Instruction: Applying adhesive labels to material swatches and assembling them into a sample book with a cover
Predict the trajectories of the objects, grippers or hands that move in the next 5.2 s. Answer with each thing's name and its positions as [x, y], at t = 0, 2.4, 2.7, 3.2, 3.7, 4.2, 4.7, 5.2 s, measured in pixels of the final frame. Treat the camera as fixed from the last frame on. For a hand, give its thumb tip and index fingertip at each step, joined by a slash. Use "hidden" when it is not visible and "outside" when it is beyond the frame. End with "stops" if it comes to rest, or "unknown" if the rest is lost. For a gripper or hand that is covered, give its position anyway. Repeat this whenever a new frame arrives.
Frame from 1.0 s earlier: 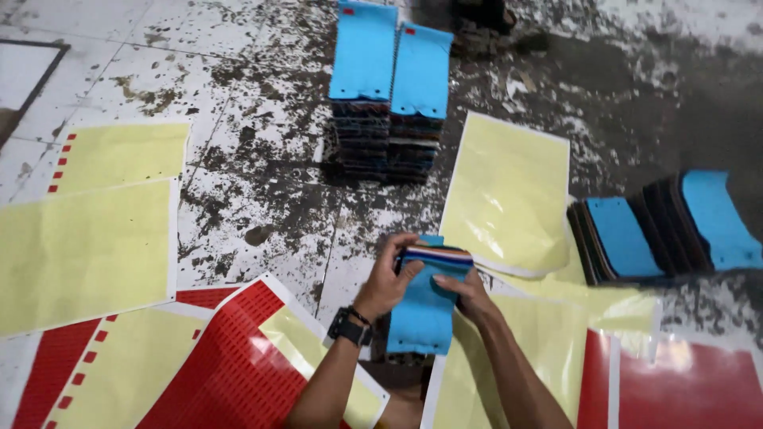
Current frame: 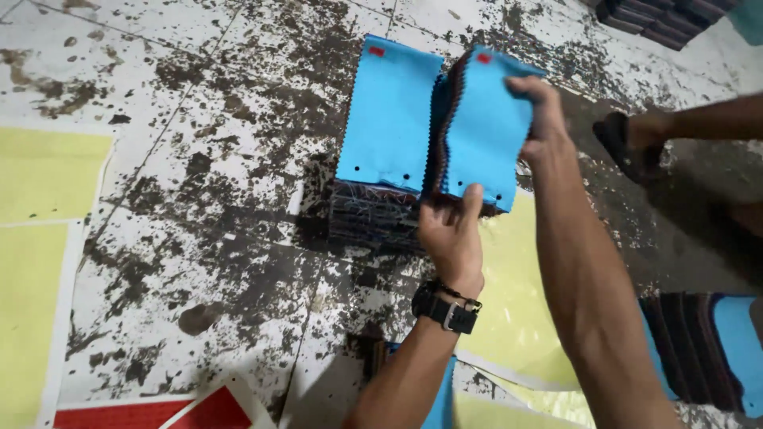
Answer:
blue-topped bundle of fabric swatches: [486, 131] [449, 181] hidden hidden hidden hidden hidden hidden
yellow backing sheet with a band of red labels: [507, 415] [507, 415] [507, 415] [423, 425] [416, 396] [409, 404] [412, 411] [414, 405]
left hand: [478, 192]/[460, 185] [309, 184]/[317, 201] outside outside outside outside outside outside
right hand: [509, 87]/[509, 80] [573, 226]/[565, 228] outside/[558, 424] outside outside outside outside outside

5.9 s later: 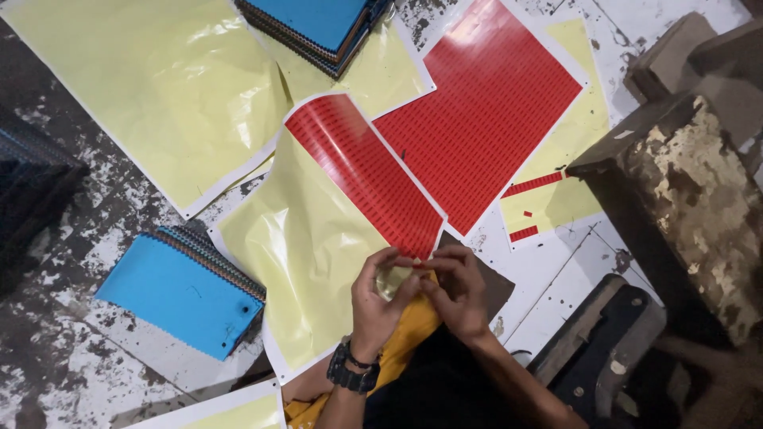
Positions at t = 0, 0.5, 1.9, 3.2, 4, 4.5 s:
yellow backing sheet with a band of red labels: [324, 235] [330, 230] [341, 225] stops
small red adhesive label: hidden hidden [372, 231] [344, 217] stops
left hand: [417, 277]/[400, 250] [407, 276]/[382, 242] [403, 265]/[372, 234] [342, 260]/[329, 232] stops
right hand: [418, 280]/[421, 269] [414, 266]/[415, 258] [417, 253]/[425, 239] [406, 246]/[412, 236] [404, 258]/[420, 243] [401, 239]/[409, 230]

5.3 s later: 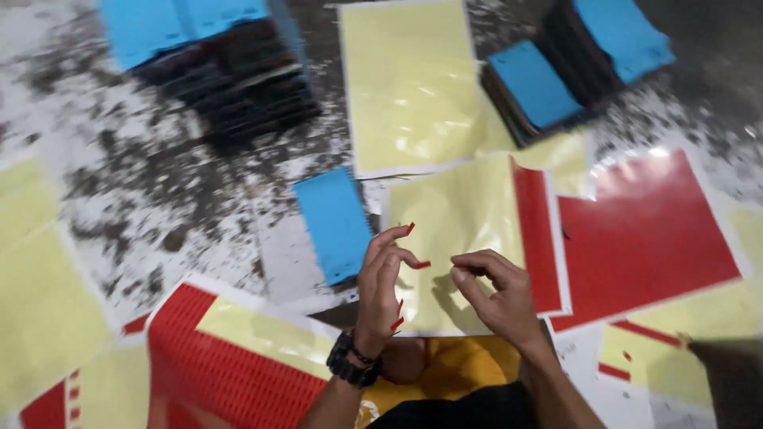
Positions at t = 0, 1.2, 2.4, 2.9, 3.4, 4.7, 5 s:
blue-topped fabric swatch stack with punched holes: [335, 225] [335, 225] [356, 214] [355, 217] [358, 214] [355, 213] [351, 215]
small red adhesive label: [423, 265] hidden hidden hidden [324, 175] hidden hidden
small red adhesive label: [410, 228] hidden hidden hidden hidden [309, 190] [314, 192]
small red adhesive label: [397, 323] hidden hidden hidden hidden [307, 227] [310, 230]
left hand: [397, 253]/[422, 264] [287, 199]/[293, 194] [291, 200]/[292, 174] [303, 200]/[309, 172] stops
right hand: [452, 276]/[454, 263] [321, 170]/[322, 172] [332, 174]/[332, 173] [336, 186]/[333, 184] [333, 176]/[334, 177] [347, 202]/[337, 191] [332, 193]/[328, 191]

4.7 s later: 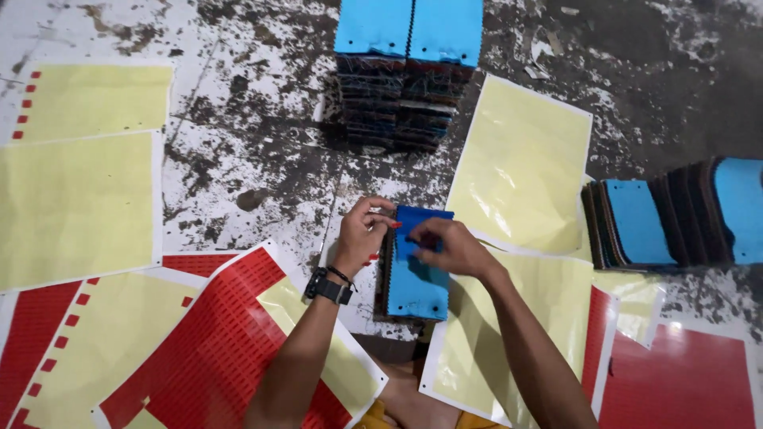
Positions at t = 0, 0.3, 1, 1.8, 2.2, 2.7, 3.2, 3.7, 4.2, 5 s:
small red adhesive label: [395, 225] [398, 230] [397, 209] [406, 212] hidden hidden hidden hidden hidden hidden
small red adhesive label: hidden hidden hidden hidden [393, 232] [406, 221] [398, 207] hidden hidden hidden
small red adhesive label: hidden hidden hidden hidden [370, 261] hidden hidden hidden [370, 242] hidden
small red adhesive label: [373, 256] [376, 261] hidden hidden [364, 270] hidden hidden hidden [366, 250] hidden
left hand: [380, 227]/[393, 209] [382, 228]/[397, 209] [367, 220]/[381, 213] [371, 227]/[390, 213] [380, 224]/[387, 204] [371, 225]/[393, 210] [386, 210]/[394, 211] [385, 217]/[401, 214] [385, 207]/[390, 197] [372, 206]/[379, 200]
right hand: [421, 252]/[416, 238] [411, 237]/[407, 233] [407, 214]/[408, 216] [419, 212]/[421, 215] [414, 245]/[411, 238] [414, 231]/[411, 230] [405, 212]/[407, 215] [414, 213]/[414, 204] [413, 250]/[417, 238] [411, 223]/[409, 219]

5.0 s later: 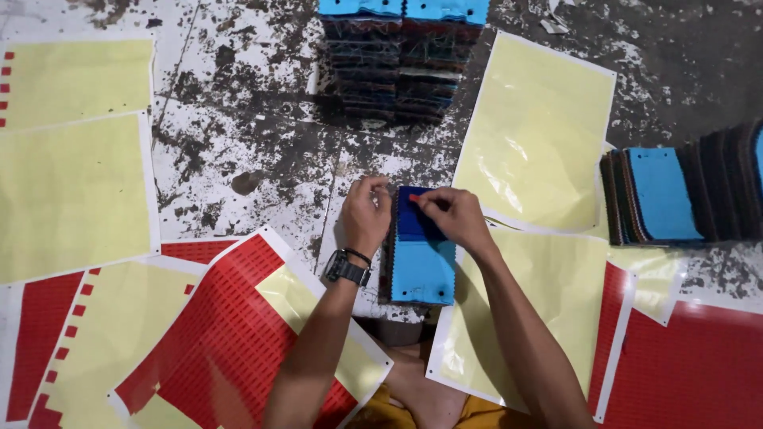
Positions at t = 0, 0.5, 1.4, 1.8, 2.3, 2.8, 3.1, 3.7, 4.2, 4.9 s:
small red adhesive label: hidden hidden [389, 228] [395, 228] [410, 202] [409, 193] [408, 193] [411, 195] [411, 194] hidden
left hand: [380, 192]/[387, 185] [394, 196]/[402, 194] [397, 185]/[409, 180] [401, 183]/[410, 180] [380, 182]/[386, 171] [392, 200]/[397, 181] [395, 203]/[398, 184] [404, 196]/[399, 183] [403, 196]/[402, 184] [392, 191]/[390, 182]
right hand: [421, 208]/[418, 205] [414, 201]/[413, 197] [415, 238]/[408, 231] [406, 233]/[405, 231] [422, 212]/[419, 212] [418, 200]/[414, 202] [418, 201]/[413, 201] [419, 198]/[417, 202] [421, 199]/[420, 201] [426, 209]/[431, 206]

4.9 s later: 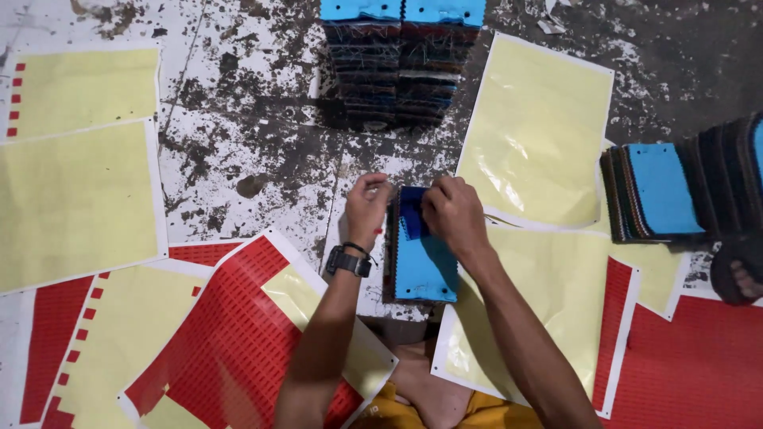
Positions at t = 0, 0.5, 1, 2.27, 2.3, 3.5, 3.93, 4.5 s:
blue-topped fabric swatch stack with punched holes: [426, 244] [421, 242] [425, 243] [421, 250] [418, 252] [407, 253] [424, 249] [459, 246]
small red adhesive label: [378, 231] [391, 227] [410, 192] hidden hidden hidden hidden hidden
left hand: [388, 187]/[386, 178] [392, 173]/[408, 171] [391, 187]/[398, 176] [392, 189]/[402, 182] [392, 188]/[405, 184] [409, 204]/[405, 212] [452, 249]/[460, 237] [549, 386]/[569, 351]
right hand: [424, 204]/[428, 201] [406, 230]/[401, 230] [419, 197]/[419, 199] [417, 200]/[424, 201] [416, 205]/[423, 205] [393, 325]/[397, 298] [465, 344]/[472, 325] [577, 395]/[587, 384]

